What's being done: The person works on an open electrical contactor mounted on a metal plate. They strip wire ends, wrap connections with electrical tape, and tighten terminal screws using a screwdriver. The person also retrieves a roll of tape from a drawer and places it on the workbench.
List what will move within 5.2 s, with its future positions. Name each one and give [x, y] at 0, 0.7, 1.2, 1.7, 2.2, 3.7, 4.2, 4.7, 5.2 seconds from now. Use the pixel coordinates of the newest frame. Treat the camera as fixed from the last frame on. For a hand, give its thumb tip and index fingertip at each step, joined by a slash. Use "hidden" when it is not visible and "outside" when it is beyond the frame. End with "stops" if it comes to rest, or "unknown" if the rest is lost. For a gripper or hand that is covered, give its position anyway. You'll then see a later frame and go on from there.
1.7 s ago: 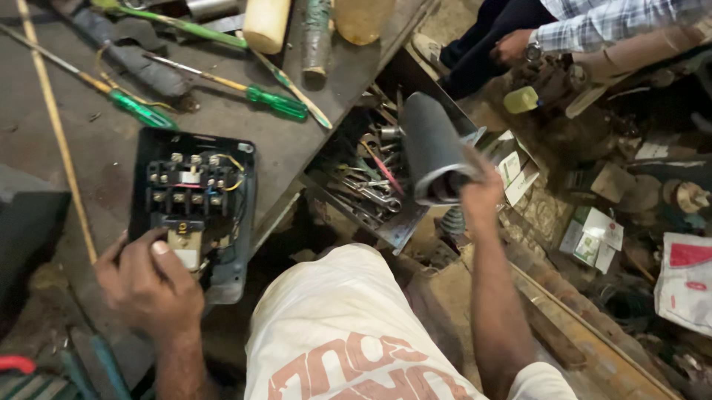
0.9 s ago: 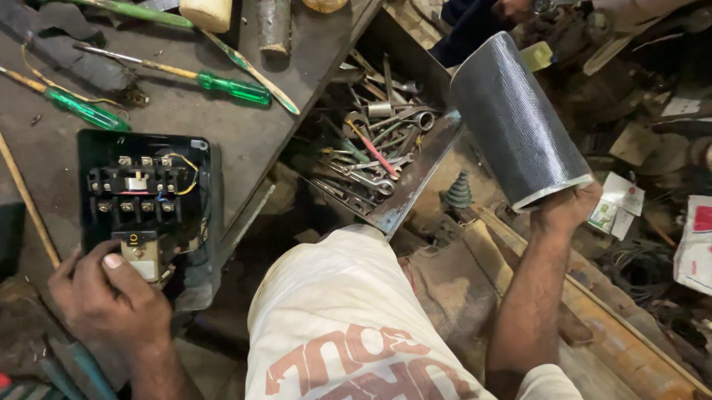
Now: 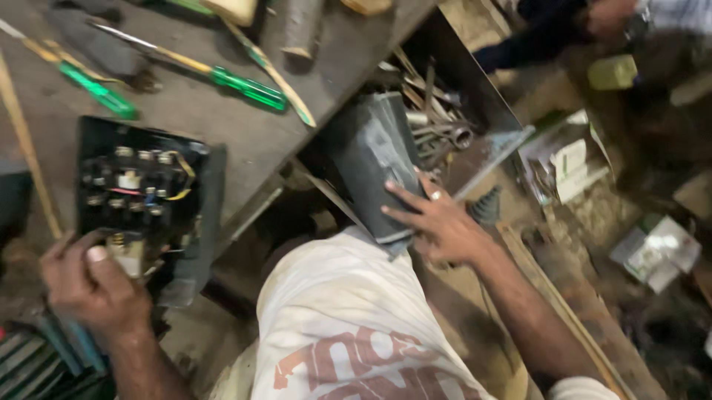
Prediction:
rolled dark grey sheet: [378, 167] [354, 193] stops
thick cream plastic rod: [234, 7] [234, 7] [234, 7] outside outside outside stops
left hand: [101, 256]/[104, 240] [102, 249]/[102, 237] [93, 253]/[91, 240] [92, 249]/[98, 236] [94, 247]/[101, 233] [137, 234]/[142, 224] unknown
right hand: [416, 240]/[380, 202] [360, 201]/[357, 137] [270, 115]/[277, 64] outside [102, 46]/outside unknown

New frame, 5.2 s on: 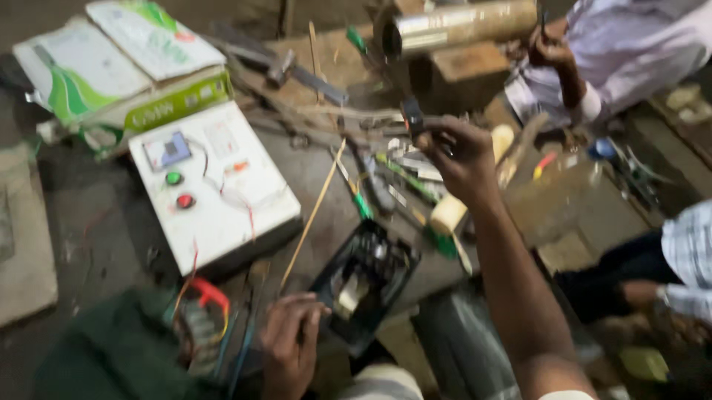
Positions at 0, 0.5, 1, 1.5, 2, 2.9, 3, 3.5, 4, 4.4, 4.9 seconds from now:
roll of black electrical tape: [412, 118] [369, 350] [405, 365] outside [422, 381] [446, 350] [447, 356] [446, 391] [438, 368] [437, 378] [430, 211]
strip of black tape: hidden hidden hidden hidden hidden outside [407, 393] [411, 398] outside outside outside
left hand: [319, 310]/[320, 308] [351, 385]/[366, 376] [386, 396]/[390, 398] outside outside outside outside/[388, 396] outside/[432, 392] outside outside outside
right hand: [417, 140]/[421, 129] [376, 372]/[376, 365] [412, 390]/[411, 379] outside outside/[440, 387] outside/[451, 370] outside/[446, 378] outside outside/[437, 372] outside [388, 262]/[393, 250]

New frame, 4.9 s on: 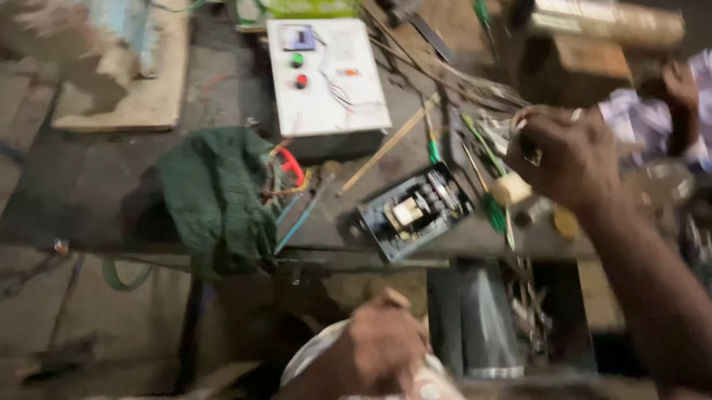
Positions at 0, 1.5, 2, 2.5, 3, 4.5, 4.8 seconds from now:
roll of black electrical tape: [525, 139] [317, 106] stops
strip of black tape: [394, 298] [310, 303] [368, 268] [450, 251] [474, 264] [456, 219] [448, 223]
left hand: [423, 356]/[418, 342] [301, 307]/[306, 302] [358, 295]/[361, 285] [437, 266]/[443, 254] [459, 278]/[473, 249] [451, 212]/[453, 186] [449, 214]/[452, 189]

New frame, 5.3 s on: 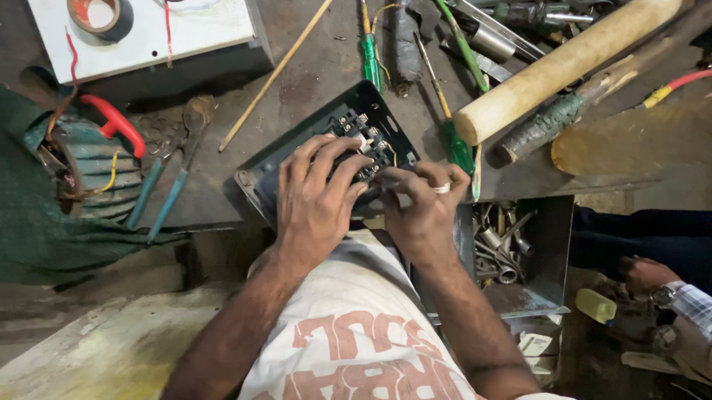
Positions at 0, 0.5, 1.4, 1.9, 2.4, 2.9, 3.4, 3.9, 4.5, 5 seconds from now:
short yellow wire: [393, 158] [393, 158] [386, 172] [394, 164] [399, 160] [403, 169] [401, 217] [385, 254] [257, 203] [208, 223]
strip of black tape: [378, 184] [373, 184] [389, 178] [424, 161] [440, 158] [444, 166] [433, 186] [428, 204] [288, 219] [206, 219]
left hand: [364, 188]/[366, 160] [364, 190]/[366, 160] [380, 200]/[377, 181] [380, 189]/[381, 168] [389, 181]/[400, 156] [401, 176]/[390, 174] [378, 202]/[373, 200] [346, 257]/[354, 244] [215, 210]/[225, 198] [176, 229]/[193, 211]
right hand: [392, 192]/[395, 175] [389, 186]/[420, 181] [390, 183]/[429, 156] [435, 193]/[446, 166] [461, 179]/[464, 161] [463, 183]/[467, 171] [416, 218]/[469, 174] [413, 251]/[455, 185] [301, 248]/[307, 231] [225, 235]/[221, 207]

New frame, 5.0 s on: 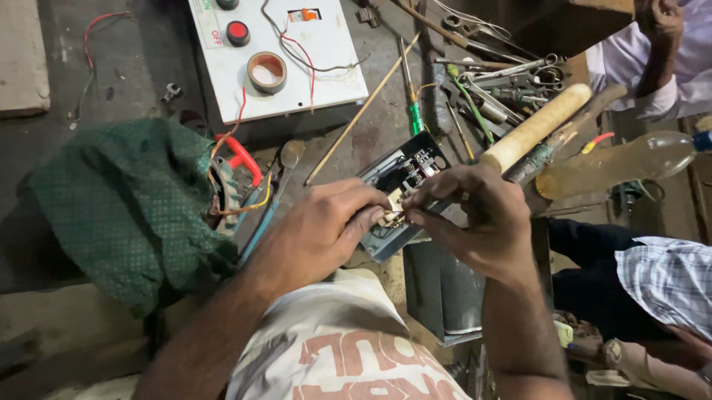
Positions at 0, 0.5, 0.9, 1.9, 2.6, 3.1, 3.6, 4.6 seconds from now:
short yellow wire: [394, 212] [391, 224] [393, 228] [394, 235] [404, 232] [410, 235] [410, 238] [404, 234]
strip of black tape: [409, 203] [398, 213] [397, 217] [393, 228] [400, 220] [408, 221] [405, 223] [409, 234]
left hand: [380, 214]/[384, 203] [380, 230]/[385, 214] [383, 233]/[385, 219] [391, 248]/[387, 228] [399, 239]/[391, 222] [401, 247]/[399, 218] [404, 249]/[398, 226] [393, 240]/[391, 227]
right hand: [416, 217]/[438, 188] [406, 220]/[419, 188] [407, 225]/[418, 191] [403, 230]/[419, 186] [403, 218]/[425, 178] [406, 219]/[429, 175] [408, 220]/[427, 178] [417, 248]/[424, 206]

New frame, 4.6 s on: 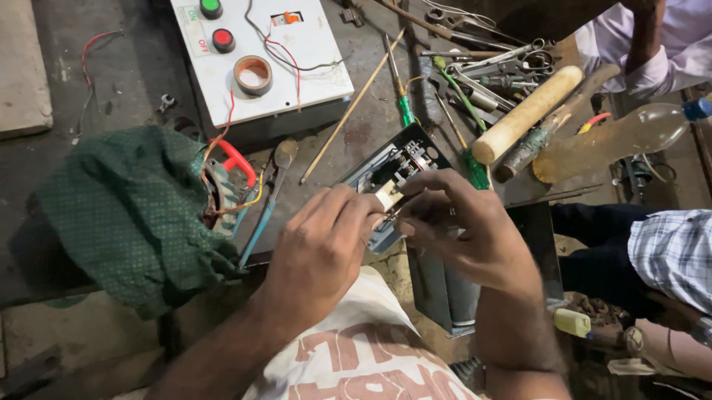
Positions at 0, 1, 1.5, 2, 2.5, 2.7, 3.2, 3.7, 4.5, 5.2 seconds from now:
short yellow wire: [389, 218] [382, 214] [383, 209] [376, 202] [366, 202] [364, 203] [366, 209] [369, 198] [364, 213] [366, 218]
strip of black tape: [394, 218] [385, 213] [383, 212] [376, 208] [363, 210] [363, 215] [365, 216] [367, 194] [364, 210] [364, 214]
left hand: [378, 224]/[375, 210] [376, 219]/[382, 214] [374, 213]/[380, 210] [369, 214]/[375, 208] [362, 231]/[359, 216] [363, 233]/[360, 213] [362, 235]/[354, 224] [358, 230]/[356, 215] [361, 223]/[364, 224] [360, 234]/[359, 227]
right hand: [405, 232]/[408, 189] [394, 227]/[391, 216] [392, 217]/[395, 210] [397, 216]/[383, 204] [379, 214]/[374, 198] [380, 216]/[373, 199] [379, 215]/[375, 201] [368, 204]/[362, 199] [382, 227]/[374, 213] [380, 223]/[380, 209]

